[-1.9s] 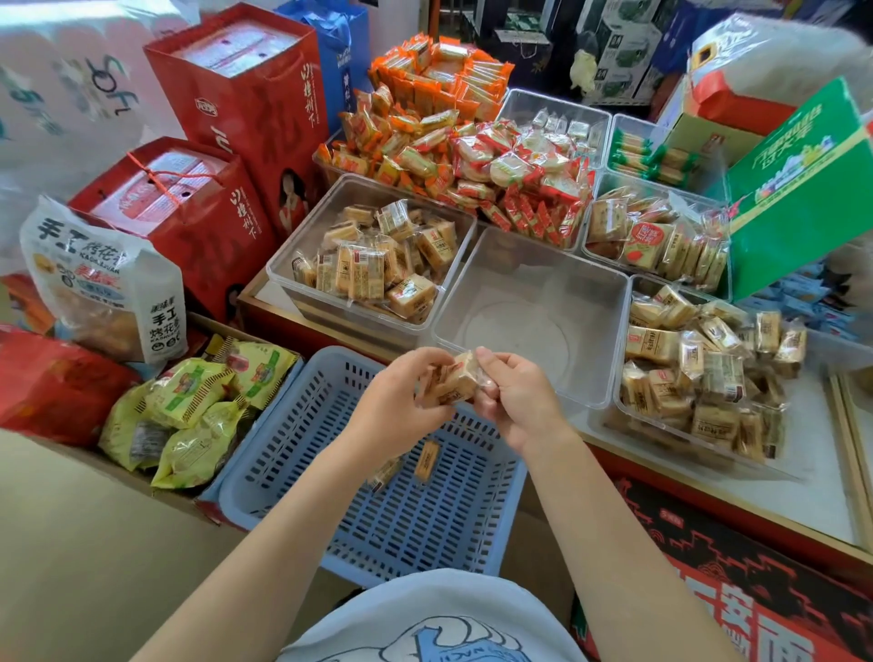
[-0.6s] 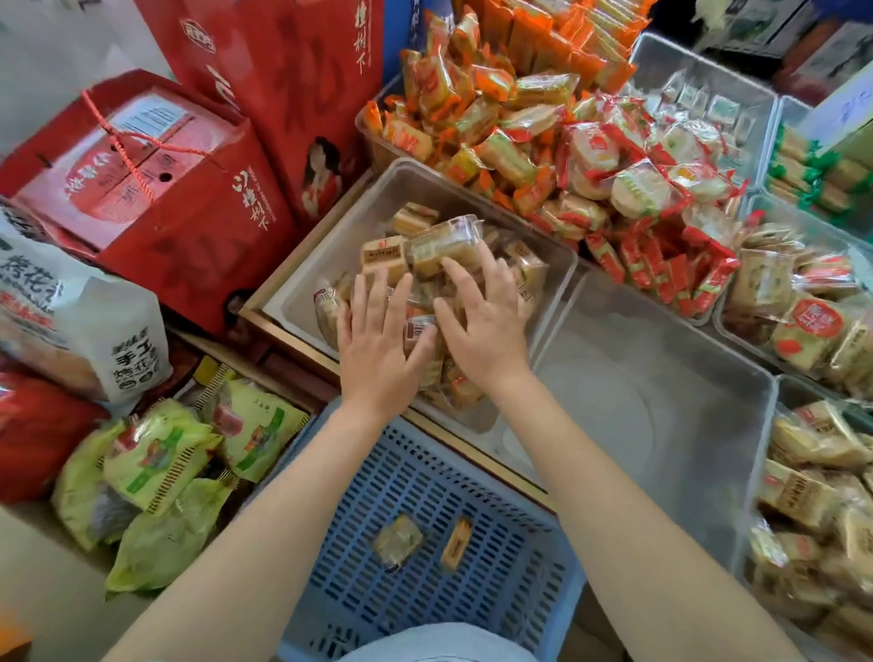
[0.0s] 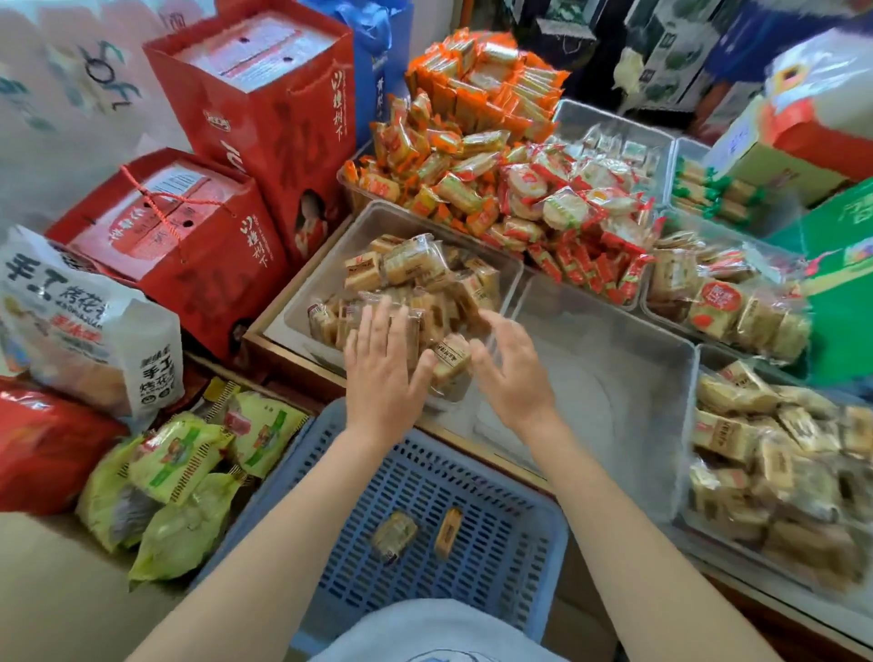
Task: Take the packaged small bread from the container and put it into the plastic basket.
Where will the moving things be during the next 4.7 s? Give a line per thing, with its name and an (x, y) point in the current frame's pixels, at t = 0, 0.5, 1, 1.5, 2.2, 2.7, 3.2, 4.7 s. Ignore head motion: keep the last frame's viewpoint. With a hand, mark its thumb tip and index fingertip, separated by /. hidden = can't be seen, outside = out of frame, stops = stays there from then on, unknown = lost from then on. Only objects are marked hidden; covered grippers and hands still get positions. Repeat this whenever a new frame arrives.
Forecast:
small bread in clear wrapper: (746, 508) (746, 508) (746, 508) (746, 508) (746, 508) (783, 531) (740, 584) (778, 627)
small bread in clear wrapper: (778, 469) (778, 469) (778, 469) (778, 469) (801, 464) (820, 567) (832, 591) outside
left hand: (423, 344)/(397, 306) (663, 529)/(631, 489) (746, 540)/(709, 475) (760, 542)/(706, 475) (742, 528)/(702, 472) (821, 543)/(782, 527) (823, 583)/(746, 555) (836, 596)/(805, 592)
right hand: (466, 333)/(472, 310) (713, 530)/(709, 509) (775, 507)/(799, 463) (776, 493)/(790, 466) (800, 486)/(800, 474) (865, 582)/(825, 562) (868, 599)/outside outside

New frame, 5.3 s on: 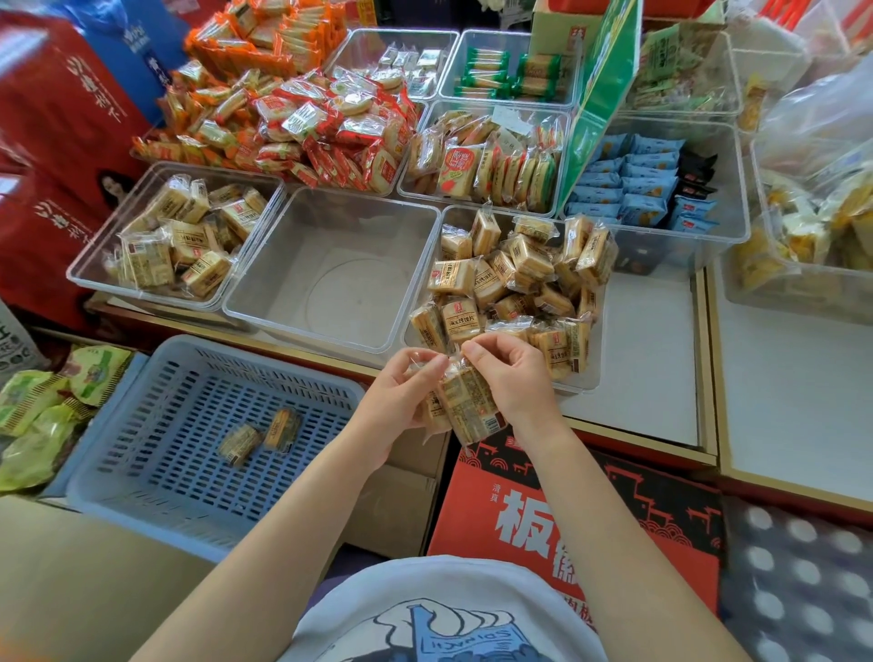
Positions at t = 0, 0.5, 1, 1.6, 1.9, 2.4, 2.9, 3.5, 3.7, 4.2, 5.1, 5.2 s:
small bread in clear wrapper: (427, 401) (410, 394) (401, 389) (406, 391) (400, 373) (424, 382) (422, 404) (431, 414) (445, 409) (411, 368) (412, 387) (411, 389)
small bread in clear wrapper: (468, 401) (427, 367) (420, 363) (420, 358) (434, 372) (466, 383) (465, 392) (473, 403) (485, 401) (475, 403) (469, 399) (468, 399)
left hand: (447, 361)/(442, 362) (408, 351)/(406, 361) (398, 348)/(386, 358) (406, 353)/(390, 359) (423, 361)/(394, 356) (413, 356)/(419, 350) (415, 368)/(424, 362) (421, 371)/(422, 379) (443, 388)/(438, 376) (404, 364)/(394, 360) (419, 379)/(408, 364) (418, 382)/(406, 365)
right hand: (468, 342)/(460, 355) (457, 354)/(457, 360) (437, 380)/(440, 381) (453, 372)/(453, 370) (428, 381)/(443, 345) (466, 352)/(455, 323) (424, 374)/(441, 364) (443, 368)/(446, 375) (458, 363)/(457, 372) (448, 361)/(451, 367) (445, 356)/(440, 357) (444, 356)/(438, 360)

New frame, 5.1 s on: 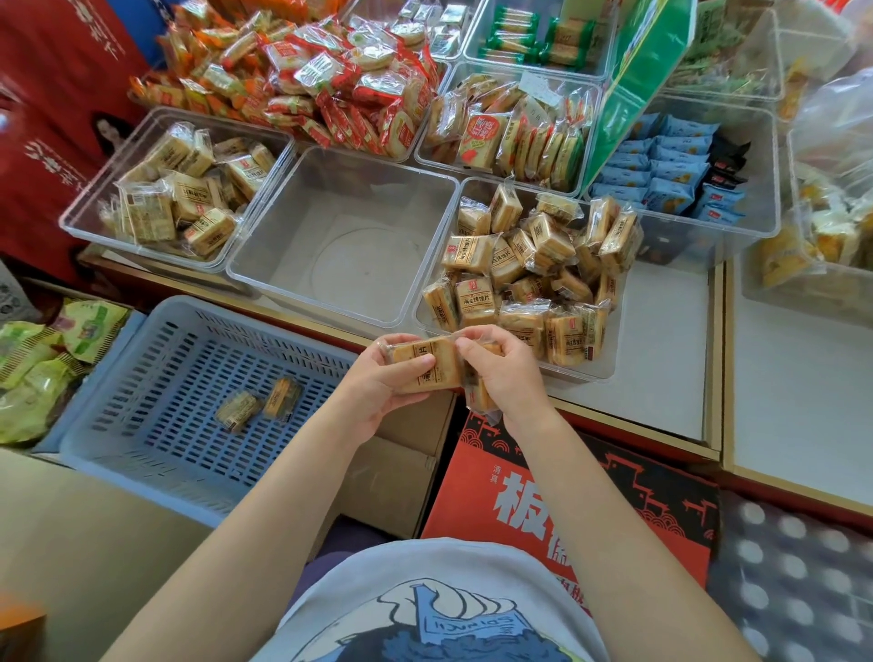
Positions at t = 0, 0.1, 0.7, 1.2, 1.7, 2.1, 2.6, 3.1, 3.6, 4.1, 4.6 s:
small bread in clear wrapper: (424, 366) (423, 367) (413, 360) (408, 357) (332, 287) (339, 271) (310, 290) stops
small bread in clear wrapper: (480, 381) (479, 380) (478, 378) (434, 354) (340, 269) (344, 259) (341, 293) stops
small bread in clear wrapper: (468, 252) (468, 252) (468, 252) (468, 252) (468, 252) (468, 252) (466, 252) (465, 251) (473, 260) (420, 320) (430, 414)
small bread in clear wrapper: (441, 304) (441, 304) (441, 304) (441, 304) (441, 304) (441, 304) (441, 304) (441, 304) (441, 301) (380, 334) (374, 387)
left hand: (435, 359)/(422, 341) (433, 362)/(420, 343) (422, 353)/(401, 337) (407, 337)/(408, 338) (310, 256)/(318, 268) (291, 274)/(281, 263) (364, 274)/(353, 252) (452, 305)/(444, 269) (437, 278)/(442, 274) (385, 280)/(396, 291) (379, 341)/(388, 344)
right hand: (463, 337)/(457, 337) (462, 336)/(455, 339) (459, 341)/(457, 346) (421, 294)/(437, 291) (320, 262)/(338, 248) (329, 253)/(350, 246) (399, 228)/(398, 219) (469, 246)/(489, 233) (479, 260)/(496, 251) (414, 292)/(413, 301) (403, 334)/(402, 345)

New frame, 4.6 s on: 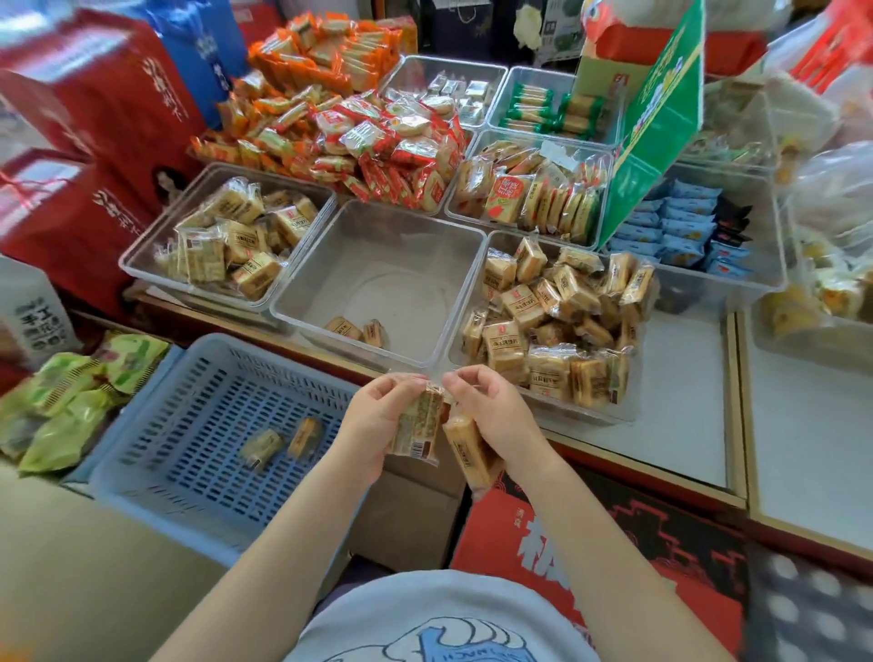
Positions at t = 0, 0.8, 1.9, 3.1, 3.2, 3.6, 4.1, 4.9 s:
small bread in clear wrapper: (472, 450) (484, 486) (488, 487) (482, 470) (478, 465) (447, 460) (446, 447) (425, 401)
small bread in clear wrapper: (417, 423) (436, 486) (423, 486) (446, 463) (443, 458) (421, 439) (442, 490) (437, 450)
left hand: (423, 379)/(429, 383) (426, 432)/(434, 443) (451, 457)/(447, 437) (475, 430)/(454, 418) (471, 433)/(448, 413) (443, 430)/(423, 407) (469, 453)/(447, 422) (423, 398)/(426, 402)
right hand: (447, 373)/(445, 383) (444, 428)/(448, 434) (438, 434)/(437, 438) (474, 387)/(478, 416) (472, 387)/(475, 414) (464, 409)/(463, 420) (465, 401)/(460, 411) (467, 396)/(462, 406)

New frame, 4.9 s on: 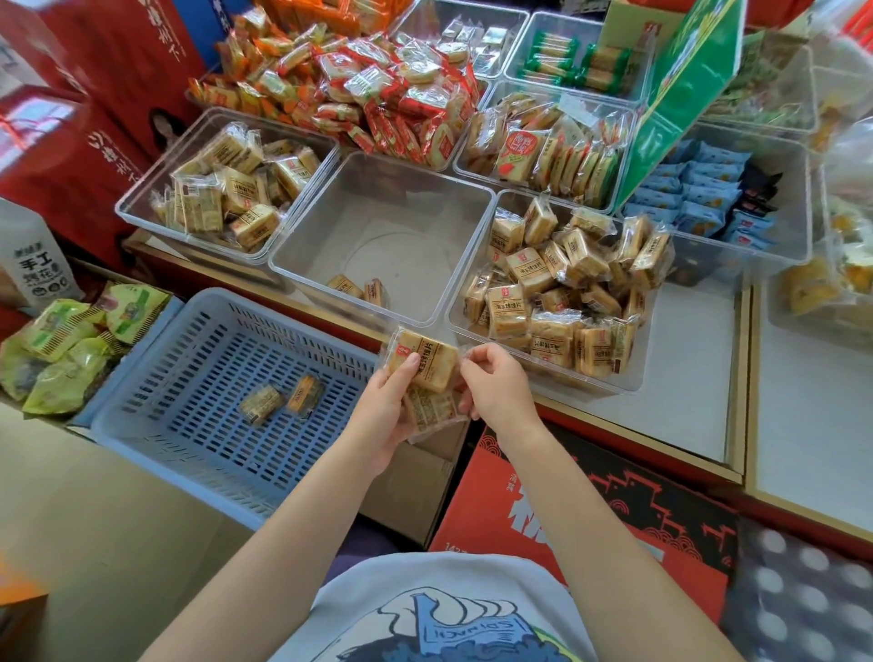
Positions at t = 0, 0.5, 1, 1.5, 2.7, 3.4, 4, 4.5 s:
small bread in clear wrapper: (421, 359) (409, 347) (399, 319) (383, 254) (352, 268) stops
small bread in clear wrapper: (431, 408) (422, 392) (405, 339) (389, 253) (317, 259) stops
small bread packets in clear wrappers: (552, 338) (552, 338) (552, 338) (552, 338) hidden (546, 325) (519, 322) (451, 353)
left hand: (419, 356)/(423, 361) (402, 343)/(410, 351) (402, 312)/(388, 290) (334, 266)/(322, 261) (495, 338)/(449, 280) (492, 332)/(449, 278) (530, 335)/(502, 285) (461, 334)/(465, 350)
right hand: (464, 356)/(459, 366) (438, 361)/(446, 345) (420, 291)/(423, 288) (372, 235)/(385, 237) (506, 310)/(526, 295) (524, 331)/(536, 311) (519, 300)/(533, 286) (452, 299)/(455, 316)

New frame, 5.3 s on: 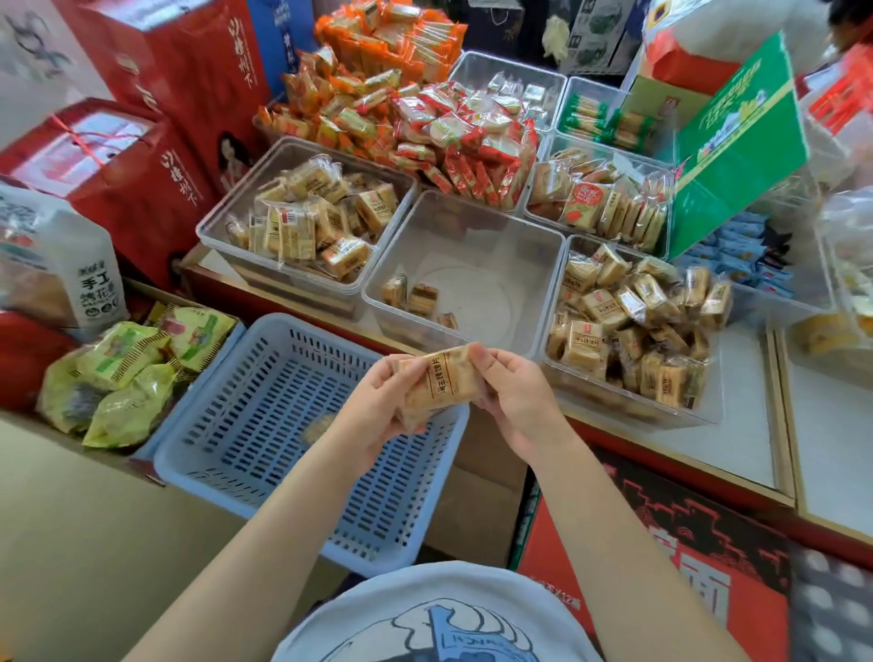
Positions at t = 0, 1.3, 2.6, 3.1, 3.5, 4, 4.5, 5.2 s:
small bread packets in clear wrappers: (442, 381) (443, 365) (454, 354) (439, 372) (422, 381) (430, 377) (459, 361) (466, 289)
left hand: (430, 365)/(429, 370) (398, 338)/(423, 333) (427, 351)/(435, 335) (428, 362)/(426, 349) (414, 362)/(411, 356) (401, 351)/(417, 345) (427, 345)/(429, 348) (432, 290)/(435, 303)
right hand: (468, 342)/(457, 366) (492, 337)/(475, 352) (515, 320)/(500, 350) (461, 345)/(463, 332) (472, 342)/(487, 314) (449, 353)/(458, 355) (476, 344)/(476, 355) (477, 295)/(487, 303)

